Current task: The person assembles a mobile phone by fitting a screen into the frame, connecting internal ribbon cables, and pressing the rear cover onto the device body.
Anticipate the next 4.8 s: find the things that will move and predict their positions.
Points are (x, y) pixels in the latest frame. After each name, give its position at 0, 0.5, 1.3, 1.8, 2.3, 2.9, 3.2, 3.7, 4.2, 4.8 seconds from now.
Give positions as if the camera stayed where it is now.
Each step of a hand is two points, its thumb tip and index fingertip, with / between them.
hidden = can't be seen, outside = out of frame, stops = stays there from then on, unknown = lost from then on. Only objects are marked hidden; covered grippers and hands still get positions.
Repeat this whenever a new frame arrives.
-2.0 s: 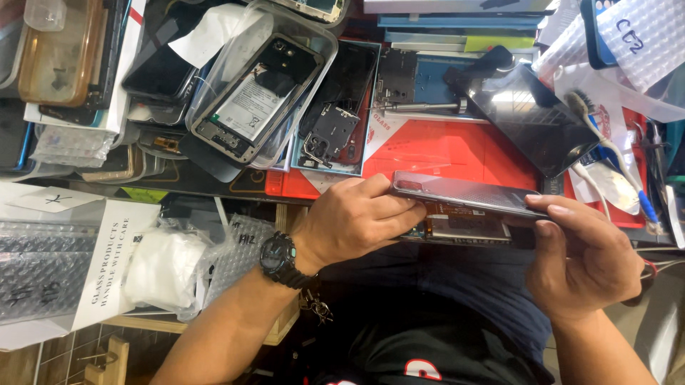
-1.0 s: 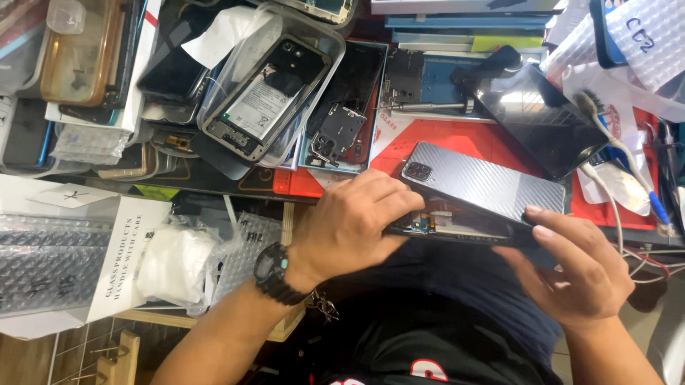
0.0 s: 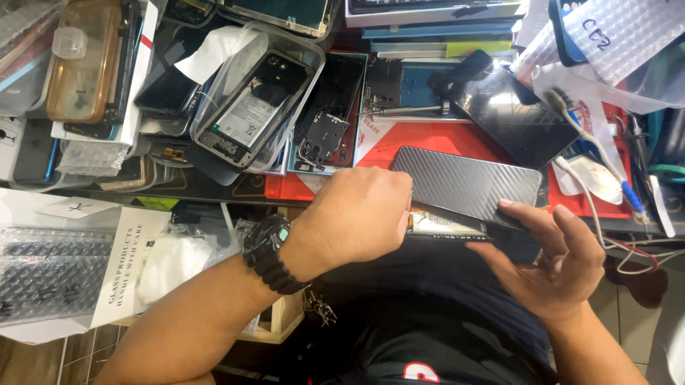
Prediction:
black Samsung phone body with screen: (445, 226) (436, 218) (440, 211) (439, 213) (436, 214) stops
left hand: (400, 209)/(394, 205) (380, 250)/(390, 202) (394, 219)/(401, 194) (399, 222)/(393, 201) (397, 226)/(396, 204) (397, 223)/(393, 203) (396, 220)/(392, 204) (400, 225)/(397, 205) (398, 223)/(398, 207) (395, 220)/(391, 207)
right hand: (475, 247)/(562, 211) (481, 240)/(574, 199) (496, 225)/(599, 168) (501, 226)/(603, 169) (495, 224)/(598, 170) (494, 224)/(594, 168) (493, 222)/(594, 171) (494, 222)/(596, 170) stops

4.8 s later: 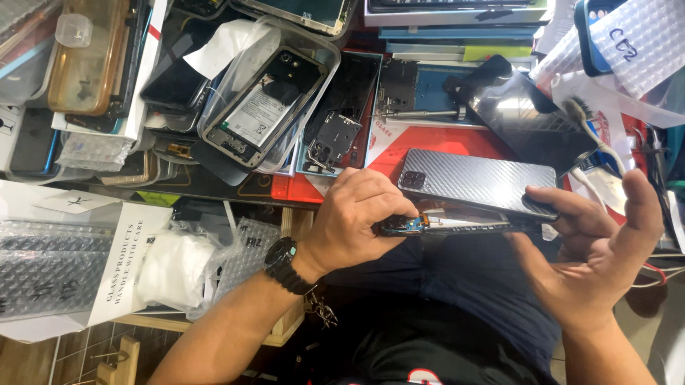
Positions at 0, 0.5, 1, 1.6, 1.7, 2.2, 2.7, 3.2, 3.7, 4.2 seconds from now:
black Samsung phone body with screen: (454, 225) (454, 225) (455, 219) (459, 214) (462, 216) (442, 215) (433, 208) (427, 205) stops
grey carbon-pattern rear cover: (477, 184) (478, 184) (486, 185) (473, 194) (472, 194) (442, 191) (437, 185) (429, 181) (427, 175) (429, 174)
left hand: (412, 226)/(409, 214) (410, 232)/(413, 216) (408, 221)/(411, 207) (405, 217)/(405, 201) (405, 216)/(404, 202) (404, 221)/(404, 202) (403, 218)/(407, 192) (399, 218)/(407, 186) stops
right hand: (511, 230)/(629, 183) (512, 232)/(628, 186) (520, 243)/(637, 187) (535, 209)/(569, 186) (531, 208)/(556, 184) (463, 208)/(453, 196) (462, 199)/(450, 189) (449, 192)/(448, 183) (447, 178)/(452, 181) (448, 176)/(450, 177)

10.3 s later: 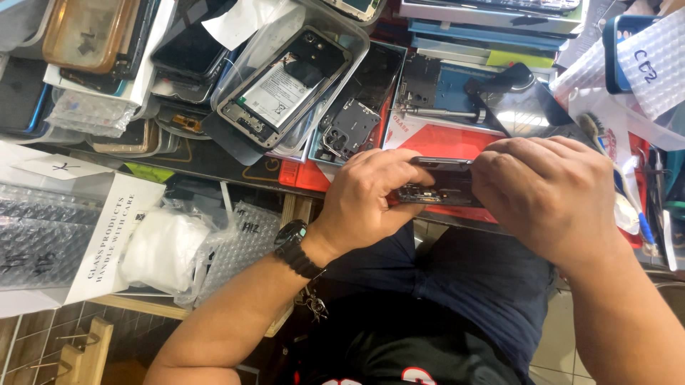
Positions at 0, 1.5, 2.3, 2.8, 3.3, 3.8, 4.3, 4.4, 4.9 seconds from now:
black Samsung phone body with screen: (454, 196) (459, 189) (474, 174) (498, 162) (461, 174) (447, 203) (472, 284) (483, 285) (472, 279)
grey carbon-pattern rear cover: (458, 165) (471, 167) (479, 160) hidden hidden hidden hidden hidden hidden
left hand: (421, 205)/(424, 181) (429, 195)/(423, 179) (436, 188)/(431, 159) (405, 201)/(433, 106) (384, 135)/(501, 127) (386, 146)/(493, 158) (452, 223)/(520, 264) (465, 224)/(528, 265) (454, 219)/(520, 259)
right hand: (477, 167)/(484, 168) (497, 175)/(503, 149) (519, 193)/(524, 170) (551, 196)/(548, 171) (491, 213)/(496, 192) (512, 306)/(558, 268) (494, 279)/(509, 259) (492, 270)/(506, 246) (490, 245)/(494, 223)

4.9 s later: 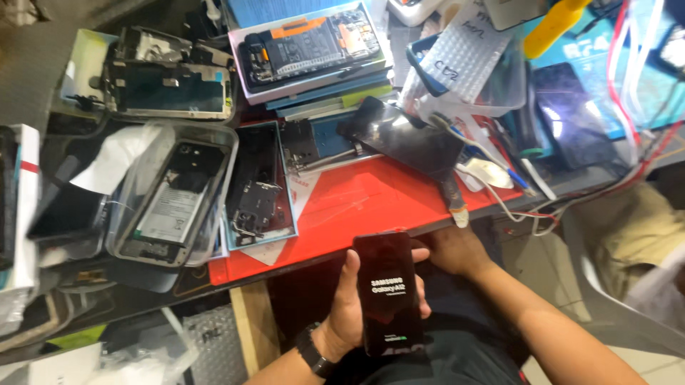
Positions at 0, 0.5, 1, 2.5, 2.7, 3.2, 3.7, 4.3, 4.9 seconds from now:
black Samsung phone body with screen: (387, 293) (317, 350) (301, 359) (369, 309) stops
left hand: (343, 251)/(422, 253) (257, 320)/(348, 289) (236, 338)/(325, 297) (319, 271)/(409, 260) stops
right hand: (417, 245)/(412, 224) (365, 279)/(363, 256) (350, 275)/(346, 249) (417, 238)/(423, 215) (418, 237)/(423, 216) stops

